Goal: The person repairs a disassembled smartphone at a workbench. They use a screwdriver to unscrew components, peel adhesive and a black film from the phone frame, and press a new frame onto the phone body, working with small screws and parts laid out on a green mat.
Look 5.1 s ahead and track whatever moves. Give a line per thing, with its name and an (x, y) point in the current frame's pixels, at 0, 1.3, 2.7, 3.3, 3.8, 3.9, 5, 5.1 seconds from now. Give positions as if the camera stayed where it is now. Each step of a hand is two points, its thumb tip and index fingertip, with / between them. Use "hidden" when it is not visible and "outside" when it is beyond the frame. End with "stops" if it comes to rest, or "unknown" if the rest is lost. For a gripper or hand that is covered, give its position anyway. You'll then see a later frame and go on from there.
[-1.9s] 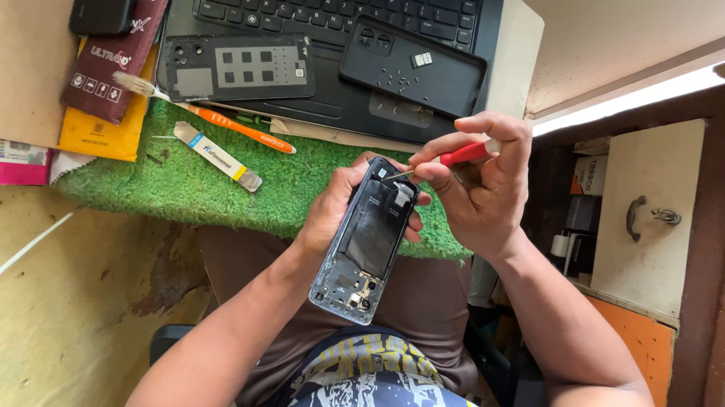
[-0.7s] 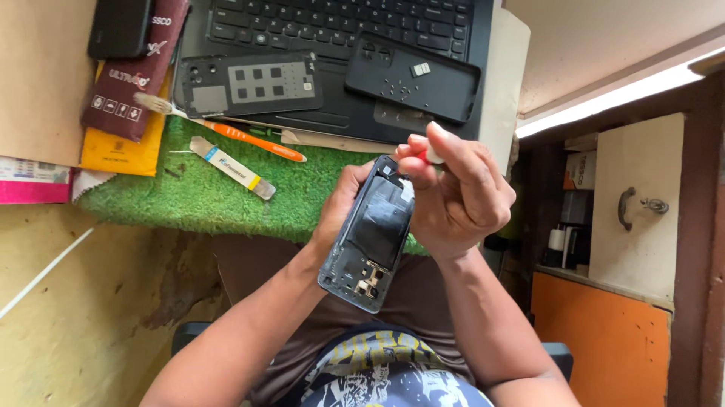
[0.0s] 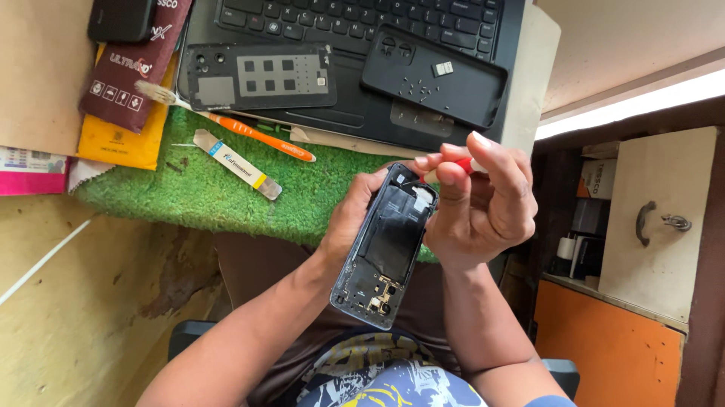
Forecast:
red-handled screwdriver: (457, 167) (465, 181) (523, 148) (445, 139) (436, 171) (435, 166) (458, 183) (458, 181)
phone body with exposed battery: (384, 246) (386, 250) (378, 238) (398, 183) (426, 198) (419, 190) (355, 216) (353, 215)
phone mid-frame with black film: (385, 248) (387, 251) (383, 239) (414, 178) (434, 188) (430, 182) (372, 219) (371, 218)
left hand: (383, 173)/(422, 164) (383, 173)/(423, 173) (382, 170)/(427, 153) (428, 213)/(389, 144) (446, 228)/(415, 176) (442, 215)/(407, 162) (392, 164)/(370, 141) (387, 162)/(366, 140)
right hand: (450, 166)/(478, 138) (470, 189)/(499, 151) (541, 147)/(548, 100) (419, 166)/(401, 157) (416, 202)/(413, 204) (417, 195)/(415, 198) (427, 190)/(454, 185) (429, 186)/(452, 185)

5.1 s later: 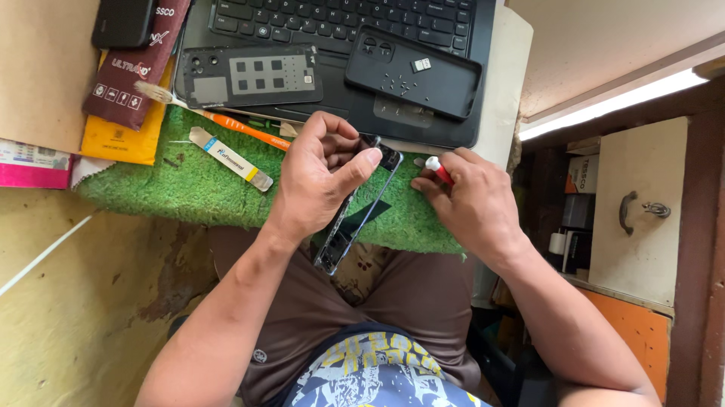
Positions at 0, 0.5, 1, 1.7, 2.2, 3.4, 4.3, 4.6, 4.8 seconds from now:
red-handled screwdriver: (444, 175) (447, 171) (440, 174) (435, 179) (432, 176) (436, 180) (438, 174) (437, 170) (423, 174)
right hand: (417, 181)/(439, 179) (432, 174)/(452, 173) (421, 184)/(441, 178) (427, 184)/(440, 172) (429, 187)/(438, 171) (423, 188)/(433, 172) (428, 187)/(440, 162) (428, 177)/(429, 160) (423, 174)/(424, 162)

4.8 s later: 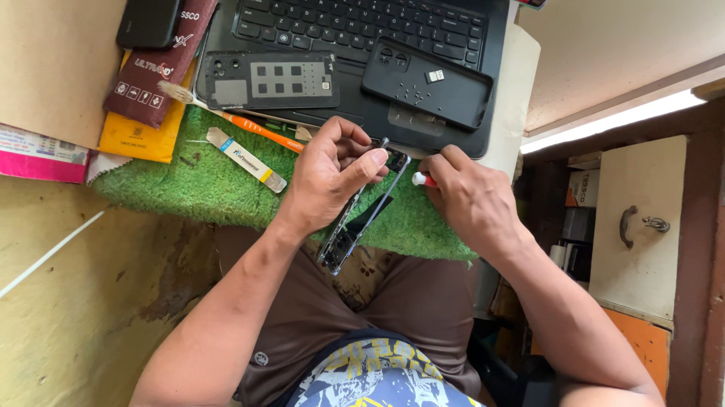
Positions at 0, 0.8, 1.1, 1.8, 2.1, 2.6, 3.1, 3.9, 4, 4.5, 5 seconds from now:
red-handled screwdriver: (431, 182) (479, 101) (448, 182) (470, 164) (512, 207) (455, 236) (454, 210) (511, 173) (502, 176) (497, 174) (511, 168)
phone body with exposed battery: (350, 203) (348, 202) (342, 203) (351, 193) (309, 160) (292, 152) (361, 184) (406, 173) (408, 177) (413, 186) (315, 126)
phone mid-frame with black film: (367, 213) (365, 212) (362, 211) (395, 228) (403, 200) (372, 192) stops
left hand: (380, 154)/(367, 144) (377, 150)/(370, 141) (361, 131)/(389, 146) (356, 124)/(384, 140) (280, 82)/(334, 91) (233, 76)/(293, 61) (315, 175)/(316, 125) (370, 191)/(361, 173) (376, 199)/(364, 181) (386, 206)/(395, 191) (318, 167)/(300, 142)
right hand: (430, 183)/(432, 171) (459, 106)/(478, 102) (411, 193)/(394, 143) (447, 178)/(447, 164) (473, 189)/(476, 186) (455, 220)/(436, 205) (406, 219)/(403, 189) (468, 167)/(464, 132) (451, 180)/(459, 133) (441, 173)/(451, 118) (479, 158)/(471, 174)

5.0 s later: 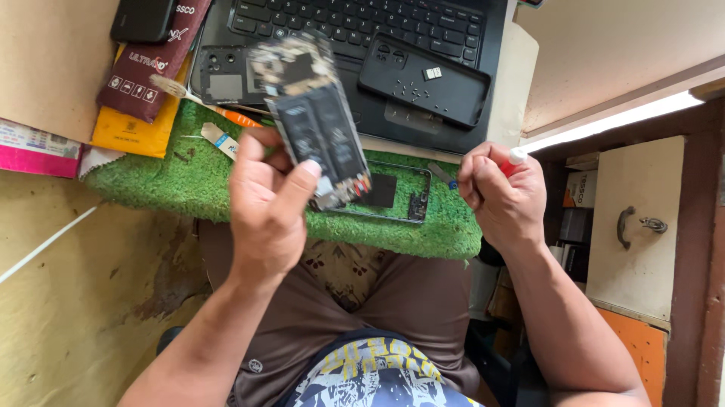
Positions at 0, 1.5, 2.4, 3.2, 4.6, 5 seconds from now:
red-handled screwdriver: (509, 167) (441, 191) (461, 191) (453, 189) (516, 177) (513, 179)
phone body with exposed battery: (310, 122) (389, 178) (386, 178) (386, 178) (432, 146) (430, 150)
left hand: (313, 164)/(295, 138) (366, 248)/(342, 185) (386, 217)/(382, 220) (335, 219)/(310, 134) (340, 208)/(321, 124) (352, 213)/(339, 206)
right hand: (476, 157)/(468, 173) (403, 224)/(416, 159) (435, 216)/(430, 181) (415, 224)/(431, 161) (474, 202)/(464, 155) (470, 202)/(463, 157)

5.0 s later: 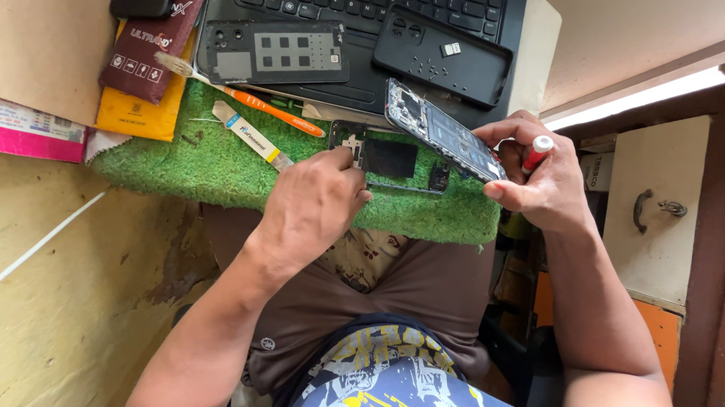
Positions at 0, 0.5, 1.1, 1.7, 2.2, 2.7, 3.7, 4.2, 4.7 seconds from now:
red-handled screwdriver: (532, 162) (539, 159) (547, 151) (563, 145) (584, 137) (577, 138) stops
phone body with exposed battery: (446, 131) (451, 127) (464, 112) (485, 92) (515, 72) (507, 74) (499, 84) stops
phone mid-frame with black film: (390, 157) (390, 157) (390, 157) (390, 157) (390, 157) (390, 157) (396, 160) (401, 156) (407, 161)
left hand: (363, 197)/(351, 190) (371, 185)/(363, 169) (366, 178)/(363, 168) (364, 161)/(357, 157) (376, 67)/(368, 63) (385, 93)/(373, 94) (341, 193)/(345, 122) (341, 171)/(348, 146) (357, 175)/(360, 154)
right hand: (487, 185)/(479, 139) (493, 184)/(487, 136) (510, 172)/(492, 130) (530, 160)/(509, 117) (559, 149)/(532, 109) (551, 152)/(524, 110) (547, 159)/(522, 116) (552, 155)/(523, 117) (552, 156)/(523, 116)

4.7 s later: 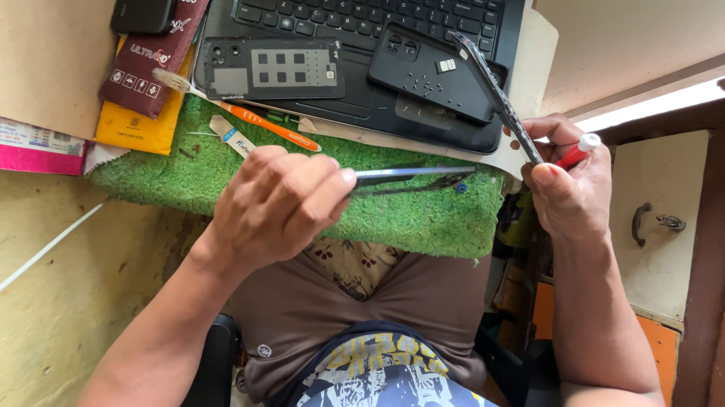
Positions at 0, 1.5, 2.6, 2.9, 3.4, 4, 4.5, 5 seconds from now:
red-handled screwdriver: (572, 157) (519, 181) (500, 186) (539, 166) (542, 165) (445, 203) (404, 151) (407, 159)
phone body with exposed battery: (498, 98) (434, 160) (406, 168) (462, 122) (463, 121) (375, 177) (366, 170) (366, 170)
phone mid-frame with black film: (399, 180) (383, 186) (383, 186) (383, 186) (381, 187) (263, 246) (358, 248) (360, 232)
left hand: (352, 189)/(353, 170) (348, 213)/(349, 143) (354, 201)/(344, 103) (333, 216)/(331, 142) (334, 220)/(328, 147) (130, 232)/(231, 112) (314, 213)/(383, 162) (319, 178)/(378, 155)
right hand: (546, 172)/(519, 130) (472, 212)/(468, 154) (444, 215)/(454, 151) (512, 184)/(487, 138) (509, 184)/(490, 138) (403, 221)/(418, 159) (426, 173)/(412, 143) (451, 173)/(462, 165)

